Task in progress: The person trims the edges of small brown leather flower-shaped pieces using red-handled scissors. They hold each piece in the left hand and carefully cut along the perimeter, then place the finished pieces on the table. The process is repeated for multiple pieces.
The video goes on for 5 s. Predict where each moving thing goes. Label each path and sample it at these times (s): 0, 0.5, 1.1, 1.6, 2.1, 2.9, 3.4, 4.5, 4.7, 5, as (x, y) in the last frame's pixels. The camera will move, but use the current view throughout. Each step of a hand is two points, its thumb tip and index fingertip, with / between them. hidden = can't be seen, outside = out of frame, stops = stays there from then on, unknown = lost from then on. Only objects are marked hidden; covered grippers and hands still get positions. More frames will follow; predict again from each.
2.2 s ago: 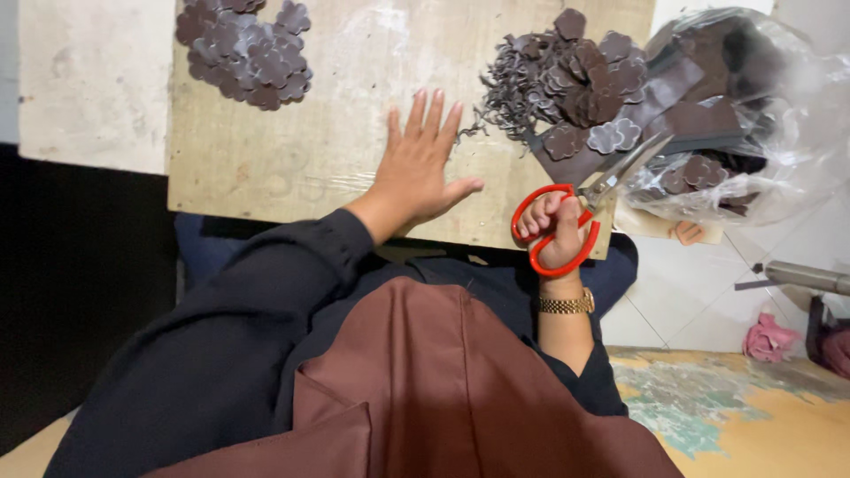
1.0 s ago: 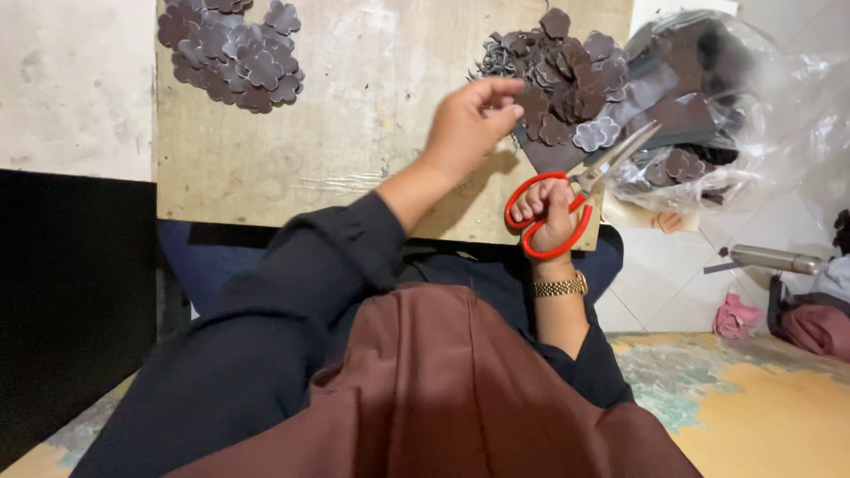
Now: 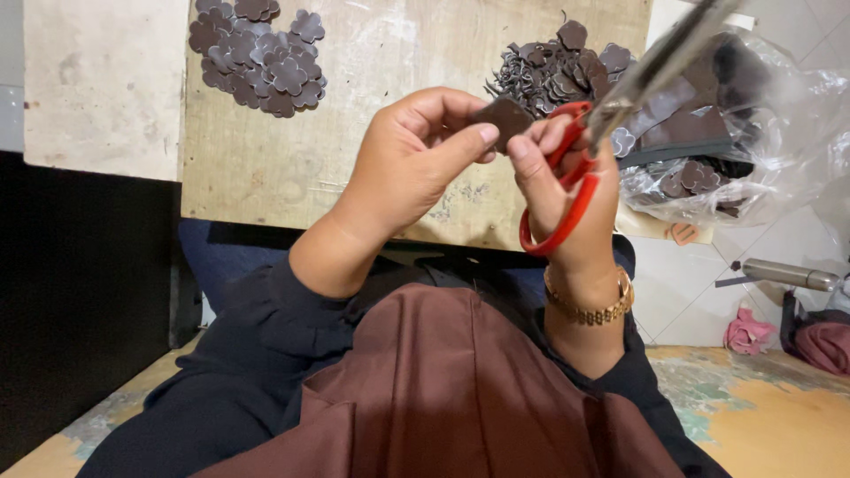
red-handled scissors: (594, 130) (513, 179) (499, 183) (498, 181) (497, 185) (488, 191) (489, 190) stops
brown leather flower piece: (503, 122) (481, 108) (485, 114) (486, 116) (480, 121) (478, 133) (476, 133) (485, 143) stops
left hand: (489, 133)/(495, 111) (473, 116)/(467, 103) (478, 122)/(466, 121) (483, 123)/(468, 124) (479, 124)/(467, 123) (474, 147)/(455, 93) (472, 140)/(451, 99) (479, 144)/(471, 138) (481, 157)/(473, 148) (484, 158)/(478, 148)
right hand: (515, 142)/(545, 151) (485, 221)/(477, 192) (500, 217)/(460, 191) (506, 209)/(468, 213) (501, 216)/(478, 227) (493, 230)/(467, 231) (495, 223)/(471, 229) (510, 245)/(455, 200) (511, 239)/(462, 221) (504, 226)/(460, 213)

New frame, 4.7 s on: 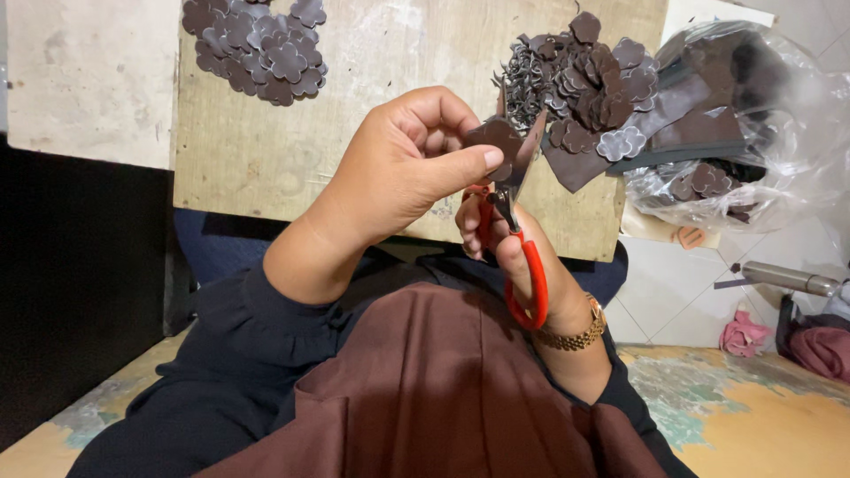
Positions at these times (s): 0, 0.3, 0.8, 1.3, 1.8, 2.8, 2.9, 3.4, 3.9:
brown leather flower piece: (493, 146) (490, 147) (489, 146) (493, 151) (499, 144) (480, 132) (477, 131) (466, 124) (466, 119)
left hand: (488, 156)/(480, 146) (492, 157)/(485, 146) (491, 151)/(489, 142) (490, 152)/(492, 151) (495, 145)/(492, 149) (477, 129)/(475, 134) (475, 127)/(473, 131) (470, 119)/(468, 124) (480, 123)/(477, 114)
right hand: (518, 244)/(465, 221) (510, 229)/(463, 212) (512, 225)/(463, 197) (521, 228)/(457, 207) (509, 216)/(472, 220) (504, 211)/(481, 227) (503, 210)/(480, 228) (493, 214)/(483, 235) (488, 209)/(480, 234)

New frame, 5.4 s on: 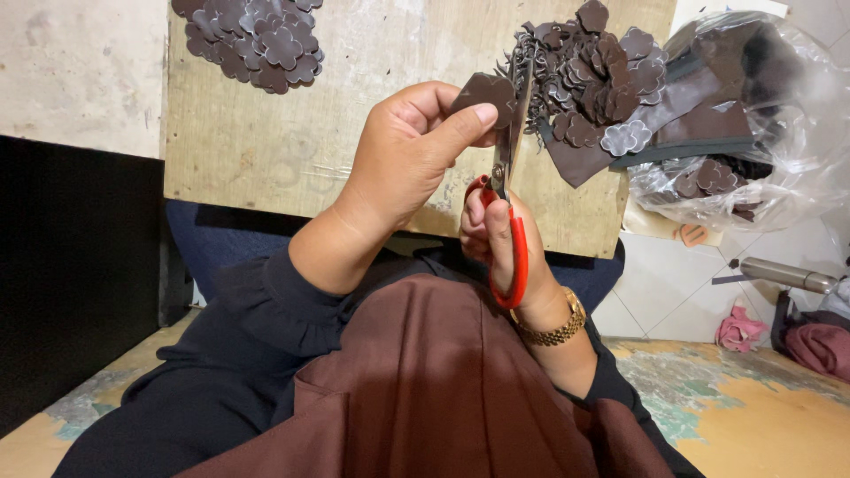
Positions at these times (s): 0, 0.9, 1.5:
left hand: (482, 112)/(489, 113) (485, 126)/(485, 137) (484, 122)/(487, 130)

